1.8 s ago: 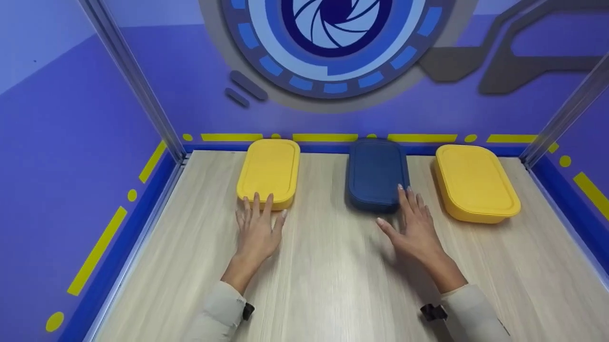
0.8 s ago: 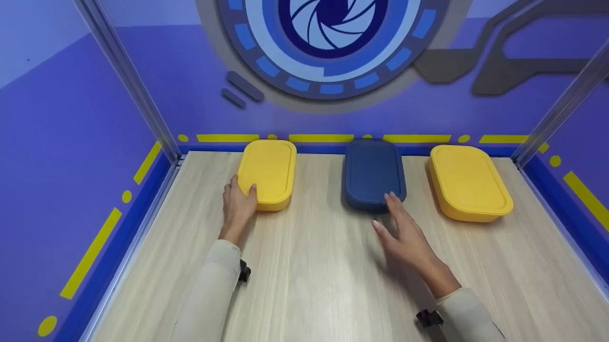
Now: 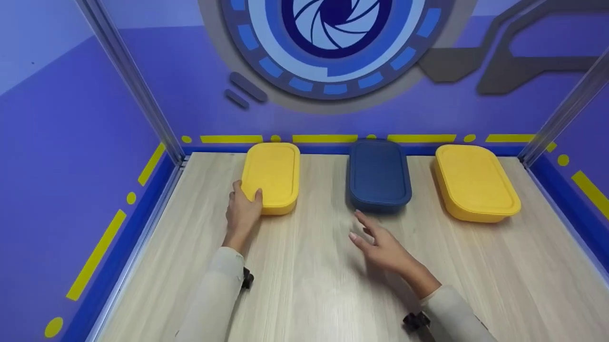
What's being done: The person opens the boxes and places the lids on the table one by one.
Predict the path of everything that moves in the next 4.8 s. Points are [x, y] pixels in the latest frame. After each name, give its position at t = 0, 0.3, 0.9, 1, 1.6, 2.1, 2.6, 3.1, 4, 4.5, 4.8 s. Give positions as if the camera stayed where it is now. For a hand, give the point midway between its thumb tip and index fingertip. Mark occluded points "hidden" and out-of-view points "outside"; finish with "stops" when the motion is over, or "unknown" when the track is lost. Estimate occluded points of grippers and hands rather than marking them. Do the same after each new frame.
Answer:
yellow plastic lid: [270, 175] [273, 179] [287, 193] stops
yellow plastic box base: [273, 211] [275, 216] [290, 233] stops
left hand: [253, 188] [257, 192] [272, 203] stops
right hand: [355, 226] [344, 224] [320, 224] [319, 222] [315, 216] stops

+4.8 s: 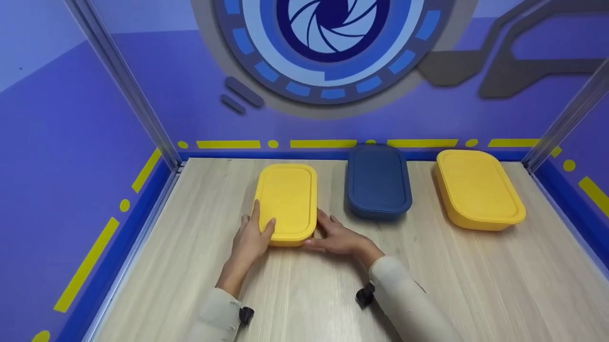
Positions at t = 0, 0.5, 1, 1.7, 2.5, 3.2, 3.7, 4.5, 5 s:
left hand: [269, 213] [268, 213] [277, 215] [291, 227] stops

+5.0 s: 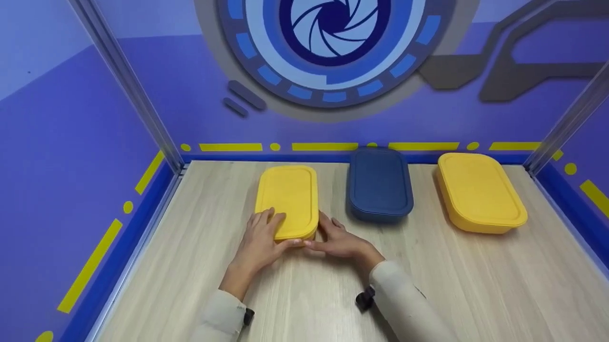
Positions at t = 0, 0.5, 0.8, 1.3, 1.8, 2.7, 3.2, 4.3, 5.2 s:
yellow plastic lid: [287, 201] [288, 200] [289, 198] [283, 191] [256, 176] [233, 191] [234, 197] [231, 205] [230, 203]
yellow plastic box base: [295, 244] [298, 244] [299, 243] [302, 223] [289, 207] stops
left hand: [296, 230] [295, 231] [298, 230] [292, 221] [262, 207] [231, 208] [221, 216] [213, 227] [212, 227]

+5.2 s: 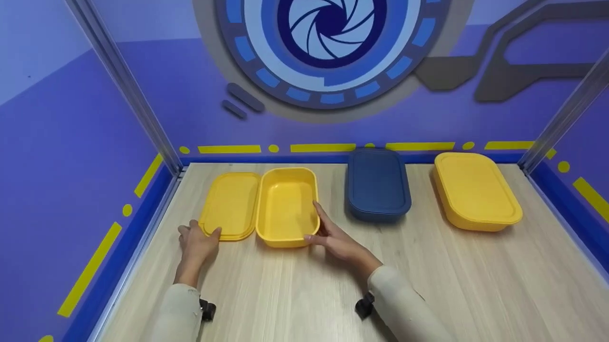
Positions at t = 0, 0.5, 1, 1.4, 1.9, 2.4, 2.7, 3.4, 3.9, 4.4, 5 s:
yellow plastic lid: [230, 205] [233, 208] [241, 208] [241, 200] [238, 197] stops
yellow plastic box base: [287, 207] [287, 207] [288, 207] [288, 207] [287, 207] [289, 206] [288, 207] [289, 203] [289, 194] [287, 185] [283, 181]
left hand: [212, 229] [212, 228] [225, 241] [224, 235] [218, 228] [241, 236] [267, 254] [291, 242] [294, 230] [292, 217] [287, 213]
right hand: [313, 221] [314, 221] [314, 221] [314, 222] [314, 221] [322, 222] [353, 233] [386, 239] [387, 247] stops

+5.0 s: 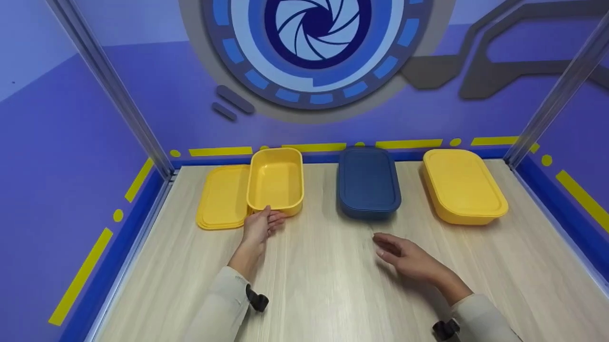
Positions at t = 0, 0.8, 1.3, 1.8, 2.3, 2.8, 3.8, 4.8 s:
yellow plastic box base: [275, 181] [261, 183] [255, 183] [249, 184] stops
dark blue lidded box: [368, 182] [368, 182] [368, 182] [368, 182] [368, 182] [368, 182] [373, 187] [381, 204]
left hand: [279, 213] [264, 215] [258, 214] [253, 215] [256, 222] [275, 232] [277, 237] [302, 243]
right hand: [377, 246] [376, 248] [377, 248] [377, 248] [379, 243] [403, 204] [393, 198] [401, 217]

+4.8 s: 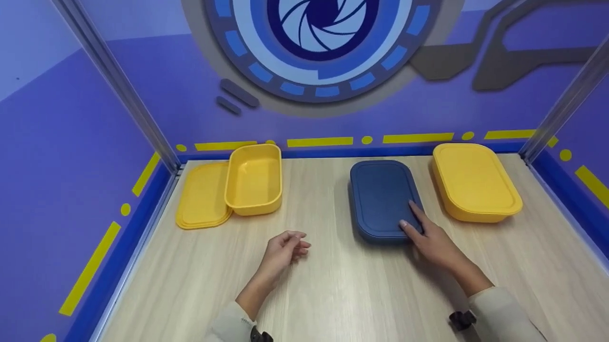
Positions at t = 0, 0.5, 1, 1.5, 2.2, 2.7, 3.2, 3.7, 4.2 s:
left hand: [306, 239] [342, 229] [382, 220] [395, 225] stops

